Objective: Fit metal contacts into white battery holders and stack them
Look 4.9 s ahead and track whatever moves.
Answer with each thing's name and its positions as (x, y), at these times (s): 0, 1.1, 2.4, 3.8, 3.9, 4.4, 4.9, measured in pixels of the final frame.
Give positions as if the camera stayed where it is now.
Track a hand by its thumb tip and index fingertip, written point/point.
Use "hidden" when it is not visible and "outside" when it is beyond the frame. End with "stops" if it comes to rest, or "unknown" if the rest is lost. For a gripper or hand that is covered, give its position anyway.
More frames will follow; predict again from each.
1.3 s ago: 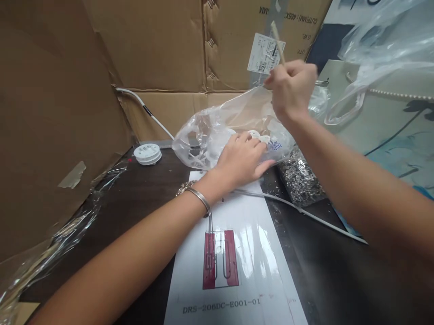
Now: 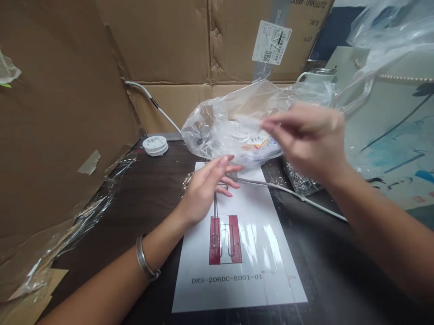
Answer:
wooden stick: (250, 121) (217, 179) (273, 203) (260, 182) (261, 183) (256, 193) (249, 191)
round white battery holder: hidden (193, 174) (224, 187) (229, 199) (230, 199) (223, 202) (225, 202)
left hand: (229, 160)/(241, 164) (194, 161)/(199, 165) (220, 194)/(228, 169) (231, 219)/(234, 183) (231, 219)/(235, 184) (233, 203)/(237, 200) (234, 206)/(241, 200)
right hand: (262, 132)/(257, 136) (216, 193)/(215, 196) (244, 197)/(236, 196) (238, 198)/(242, 200) (239, 196)/(240, 202) (236, 199)/(238, 202) (239, 201)/(239, 203)

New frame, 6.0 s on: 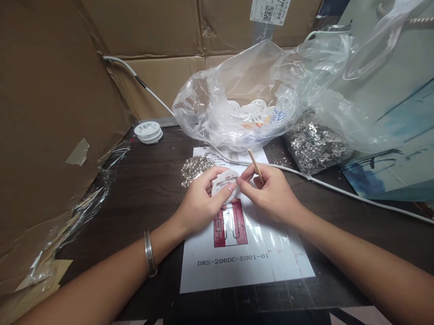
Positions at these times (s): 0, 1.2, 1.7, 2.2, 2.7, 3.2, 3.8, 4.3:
wooden stick: (256, 168) (262, 167) (267, 163) (273, 170) (272, 173) (276, 172) (273, 173) (270, 174)
round white battery holder: (225, 186) (223, 194) (220, 191) (222, 192) (220, 193) stops
left hand: (237, 184)/(236, 179) (240, 189)/(241, 188) (238, 186)/(239, 182) (240, 189)/(241, 184) (241, 191)/(241, 186) stops
right hand: (237, 182)/(242, 186) (233, 192)/(247, 192) (239, 181)/(249, 187) (262, 167)/(258, 178) (256, 172)/(252, 179) (259, 169)/(252, 180) (259, 170)/(253, 181) (252, 172)/(247, 183)

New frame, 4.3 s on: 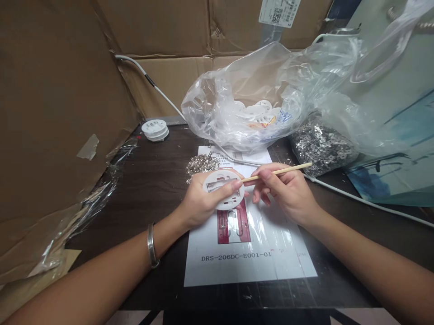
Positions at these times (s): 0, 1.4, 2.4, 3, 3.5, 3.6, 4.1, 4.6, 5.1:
left hand: (241, 183)/(242, 184) (229, 172)/(238, 182) (232, 173)/(241, 173) (232, 174)/(240, 179) (232, 174)/(241, 175) (232, 175)/(240, 177) (233, 175)/(241, 179) (232, 174)/(240, 183) (233, 175)/(241, 178)
right hand: (258, 170)/(252, 181) (249, 176)/(251, 176) (245, 175)/(242, 177) (245, 172)/(242, 177) (246, 175)/(244, 178) (245, 176)/(243, 179) (245, 175)/(241, 180) (243, 176)/(241, 181) (243, 176)/(238, 181)

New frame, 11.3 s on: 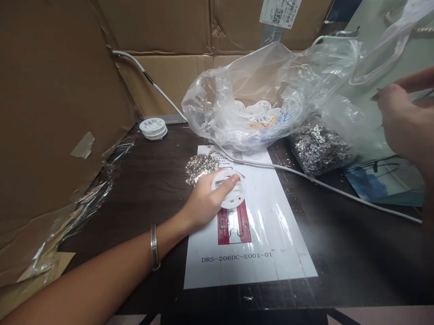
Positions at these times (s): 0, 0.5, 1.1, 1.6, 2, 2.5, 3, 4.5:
wooden stick: hidden (293, 176) (289, 178) (279, 183) (278, 178) (275, 179) (273, 179) (283, 183)
small metal contact: (376, 96) (247, 183) (244, 182) (245, 187) (241, 189) hidden hidden hidden
left hand: (239, 176)/(239, 189) (239, 175)/(241, 185) (239, 177)/(243, 176) (239, 184)/(245, 179) (242, 185)/(246, 184) (242, 186)/(245, 182) (243, 188)/(248, 184) (238, 178)/(241, 174)
right hand: (369, 101)/(366, 98) (248, 184)/(247, 183) (245, 188)/(247, 186) (244, 190)/(251, 197) (240, 195)/(249, 192) (239, 196)/(248, 198) (241, 191)/(248, 199) (249, 182)/(241, 179)

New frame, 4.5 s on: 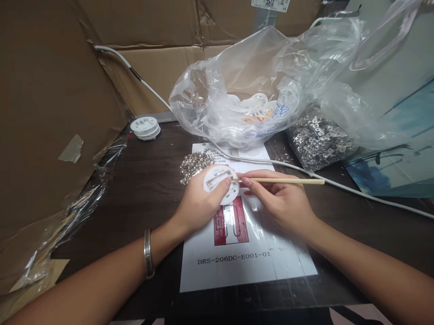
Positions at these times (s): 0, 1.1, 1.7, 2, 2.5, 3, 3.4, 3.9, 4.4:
wooden stick: (279, 181) (275, 179) (274, 178) (272, 178) (271, 182) (272, 181) (271, 183) (284, 176) (276, 154)
round white battery holder: (221, 184) (223, 186) (222, 185) (222, 184) (222, 185) (221, 186) (222, 186) (221, 183) (239, 183)
left hand: (233, 177)/(236, 173) (233, 180)/(236, 178) (230, 180)/(232, 177) (230, 180)/(231, 175) (232, 180)/(232, 177) (229, 181)/(231, 176) (230, 181)/(231, 177) (230, 179)/(232, 174) (238, 189)/(240, 173)
right hand: (244, 181)/(236, 178) (242, 181)/(235, 186) (242, 183)/(232, 186) (241, 183)/(232, 187) (242, 184)/(235, 194) (241, 184)/(233, 191) (240, 185)/(232, 192) (248, 177)/(241, 182) (250, 174)/(260, 193)

